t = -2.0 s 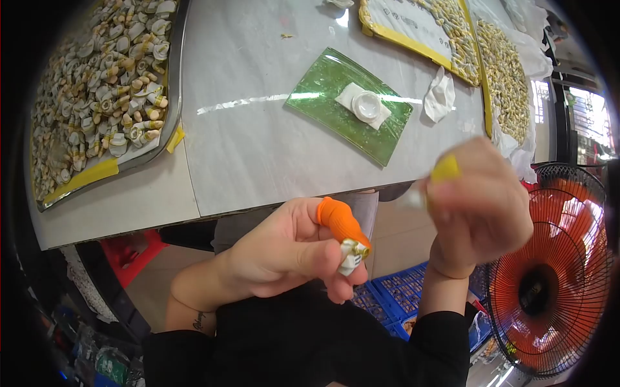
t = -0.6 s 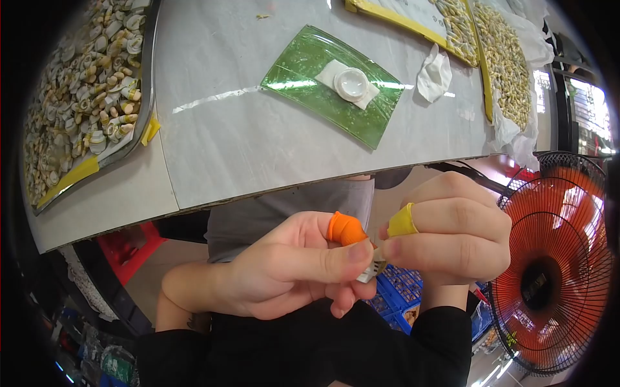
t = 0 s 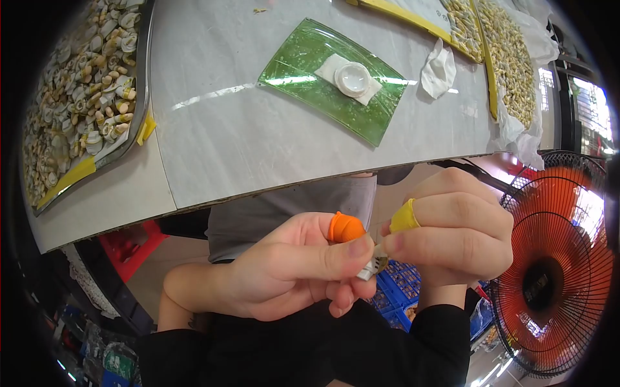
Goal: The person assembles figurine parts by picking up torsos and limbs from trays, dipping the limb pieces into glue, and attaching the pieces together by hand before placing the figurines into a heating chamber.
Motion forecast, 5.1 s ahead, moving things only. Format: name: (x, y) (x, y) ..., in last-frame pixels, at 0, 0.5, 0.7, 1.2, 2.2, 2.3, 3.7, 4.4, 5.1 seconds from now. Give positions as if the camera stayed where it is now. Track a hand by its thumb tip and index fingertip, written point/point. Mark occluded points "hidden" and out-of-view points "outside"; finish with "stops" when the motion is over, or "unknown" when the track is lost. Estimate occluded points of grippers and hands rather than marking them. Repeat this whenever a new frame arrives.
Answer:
white and gold figurine torso: (367, 269) (354, 258) (352, 261) (323, 259) (273, 245) (269, 242) (366, 276) (365, 224) (346, 263)
white and gold figurine limb: (380, 250) (376, 281) (372, 285) (341, 287) (294, 276) (289, 275) (380, 288) (353, 234) (333, 275)
white and gold figurine limb: hidden hidden hidden (489, 99) (357, 84) (364, 92) (383, 266) (370, 244) (356, 274)
left hand: (354, 234)/(364, 259) (343, 293)/(344, 228) (341, 297)/(344, 231) (316, 304)/(328, 219) (246, 288)/(294, 199) (243, 285)/(288, 193) (351, 285)/(352, 239) (334, 245)/(350, 192) (335, 259)/(339, 248)
right hand: (397, 255)/(393, 239) (522, 92)/(525, 81) (505, 92)/(507, 83) (492, 95)/(490, 82) (384, 89)/(378, 79) (389, 100)/(385, 90) (370, 271)/(396, 262) (361, 237)/(385, 223) (369, 251)/(379, 245)

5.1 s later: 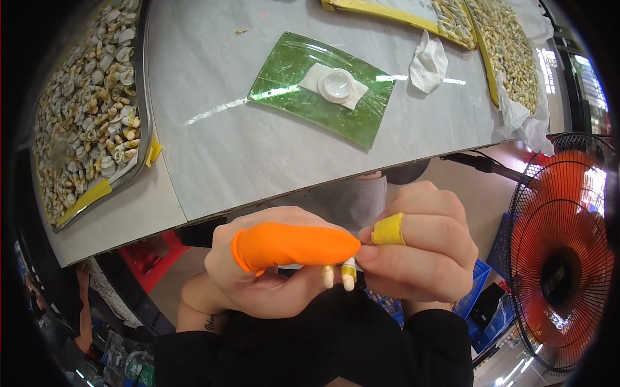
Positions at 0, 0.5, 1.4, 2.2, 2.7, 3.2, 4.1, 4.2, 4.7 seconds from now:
white and gold figurine torso: (341, 264) (80, 170) hidden hidden hidden hidden hidden hidden hidden
white and gold figurine limb: (328, 276) (79, 178) hidden hidden hidden hidden hidden hidden hidden
white and gold figurine limb: (349, 275) (92, 176) hidden hidden hidden hidden hidden hidden hidden
white and gold figurine torso: hidden hidden hidden (339, 264) (332, 274) (331, 259) (354, 262) (356, 266) (355, 259)
white and gold figurine limb: hidden hidden hidden hidden (356, 80) (338, 95) (364, 249) (366, 252) (362, 248)
left hand: (331, 261)/(332, 250) (100, 176)/(75, 147) unknown
right hand: (361, 252)/(365, 246) (347, 235)/(336, 224) (445, 194)/(453, 189) (445, 8)/(442, 3) (393, 91)/(372, 70) (368, 104)/(358, 94) (370, 245)/(372, 237) (373, 252)/(378, 242) (368, 260)/(383, 234)

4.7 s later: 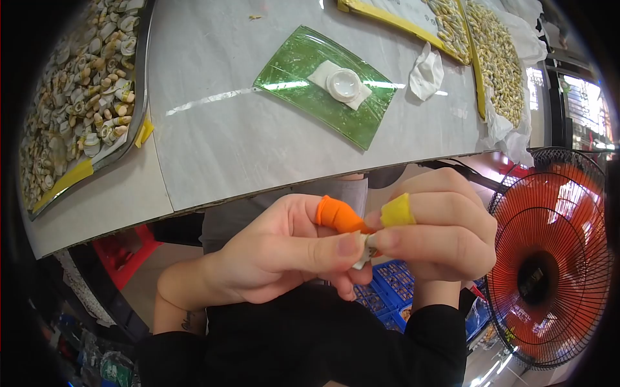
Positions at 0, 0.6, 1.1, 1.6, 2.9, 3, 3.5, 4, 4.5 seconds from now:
white and gold figurine torso: (363, 253) (350, 249) (332, 239) (307, 247) (350, 239) (349, 242) (353, 241) (355, 232) (360, 233)
white and gold figurine limb: (372, 241) (368, 237) (345, 255) (320, 264) (372, 262) (369, 270) (373, 266) (371, 261) (360, 264)
white and gold figurine limb: hidden hidden hidden (348, 90) (373, 246) (370, 248) (371, 249) (376, 241) (373, 253)
left hand: (346, 241)/(365, 248) (332, 242)/(372, 243) (328, 265)/(347, 210) (292, 272)/(320, 219) (349, 287)/(334, 213) (344, 269)/(342, 217) (354, 266)/(344, 224) (358, 273)/(343, 214) (344, 244)/(355, 194)
right hand: (378, 253)/(391, 228) (494, 94)/(494, 87) (487, 99)/(490, 86) (373, 93)/(371, 86) (367, 253)/(391, 243) (363, 251)/(383, 243) (368, 252)/(386, 245) (382, 267)/(396, 235) (352, 245)/(365, 222)

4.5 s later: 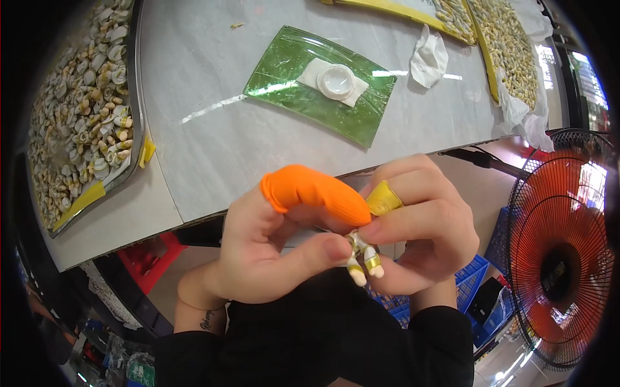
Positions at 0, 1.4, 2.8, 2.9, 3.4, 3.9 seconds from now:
white and gold figurine torso: (356, 241) (360, 260) (369, 282) (369, 279) hidden hidden
white and gold figurine limb: (356, 273) (373, 281) (384, 304) (382, 301) hidden hidden
white and gold figurine limb: (372, 260) (368, 268) (387, 283) (385, 278) hidden hidden
left hand: (339, 252)/(350, 200) (364, 269)/(361, 236) (371, 307)/(381, 260) (373, 305)/(383, 254) unknown
right hand: (354, 250)/(360, 229) (373, 256)/(384, 250) (380, 287)/(385, 283) (379, 283)/(385, 281) (455, 221)/(451, 191) (461, 200)/(457, 188)

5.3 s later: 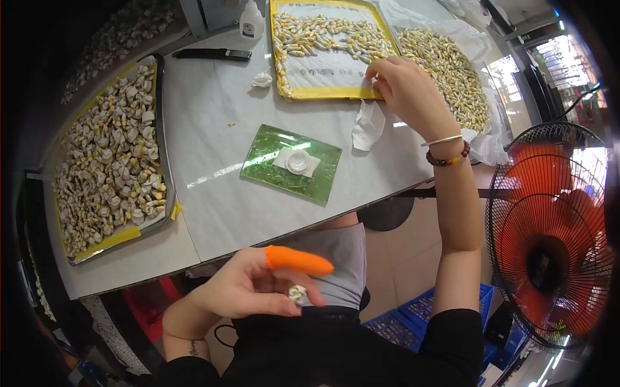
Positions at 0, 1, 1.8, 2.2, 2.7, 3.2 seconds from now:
white and gold figurine torso: (297, 295) (295, 285) (301, 270) (303, 273) (306, 278) (315, 274)
white and gold figurine limb: hidden (299, 166) (303, 257) (306, 264) (310, 269) (320, 281)
left hand: (302, 318)/(317, 276) (277, 300)/(310, 270) (288, 256)/(302, 267) (294, 262)/(306, 266) (294, 264)/(306, 269) (310, 302)/(308, 262)
right hand: (381, 80)/(377, 78) (314, 166)/(309, 162) (304, 261)/(312, 248) (306, 268)/(314, 258) (306, 269)/(318, 259) (309, 279)/(320, 268)

